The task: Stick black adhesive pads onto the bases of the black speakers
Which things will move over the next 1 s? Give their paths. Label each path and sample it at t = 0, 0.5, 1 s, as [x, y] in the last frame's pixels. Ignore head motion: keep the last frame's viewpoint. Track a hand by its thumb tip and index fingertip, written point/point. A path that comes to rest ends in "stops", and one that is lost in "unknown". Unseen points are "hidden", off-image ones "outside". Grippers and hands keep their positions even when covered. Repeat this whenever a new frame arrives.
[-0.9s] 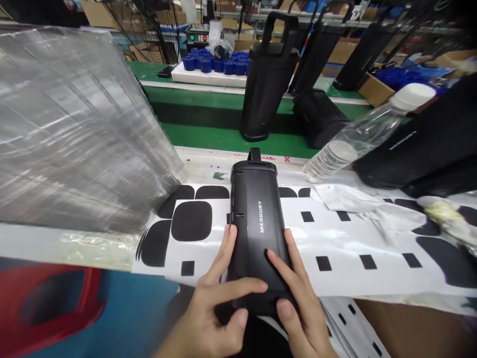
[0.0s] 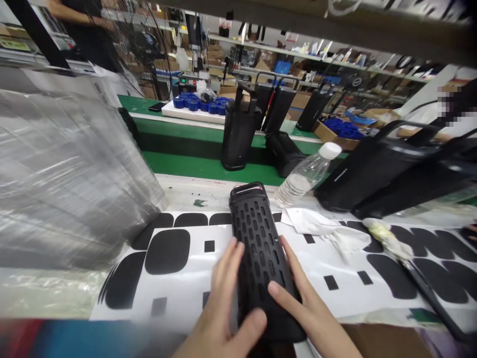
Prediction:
black speaker with carry handle: [262, 261] [280, 256] [272, 276]
left hand: [255, 294]/[241, 244] [270, 313]/[245, 234] [226, 248]/[254, 244]

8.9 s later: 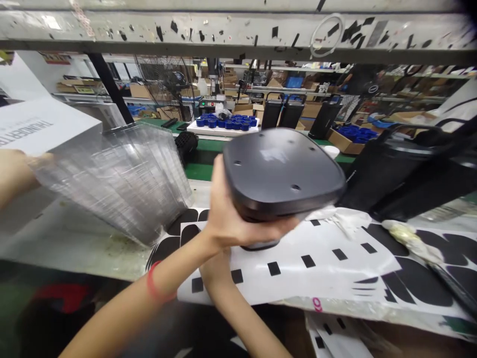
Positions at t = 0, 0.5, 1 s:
black speaker with carry handle: [277, 189] [278, 195] [283, 198]
left hand: [295, 222]/[249, 153] [293, 218]/[259, 160] [294, 216]/[260, 160]
right hand: [194, 245]/[198, 235] [148, 298]/[152, 287] outside

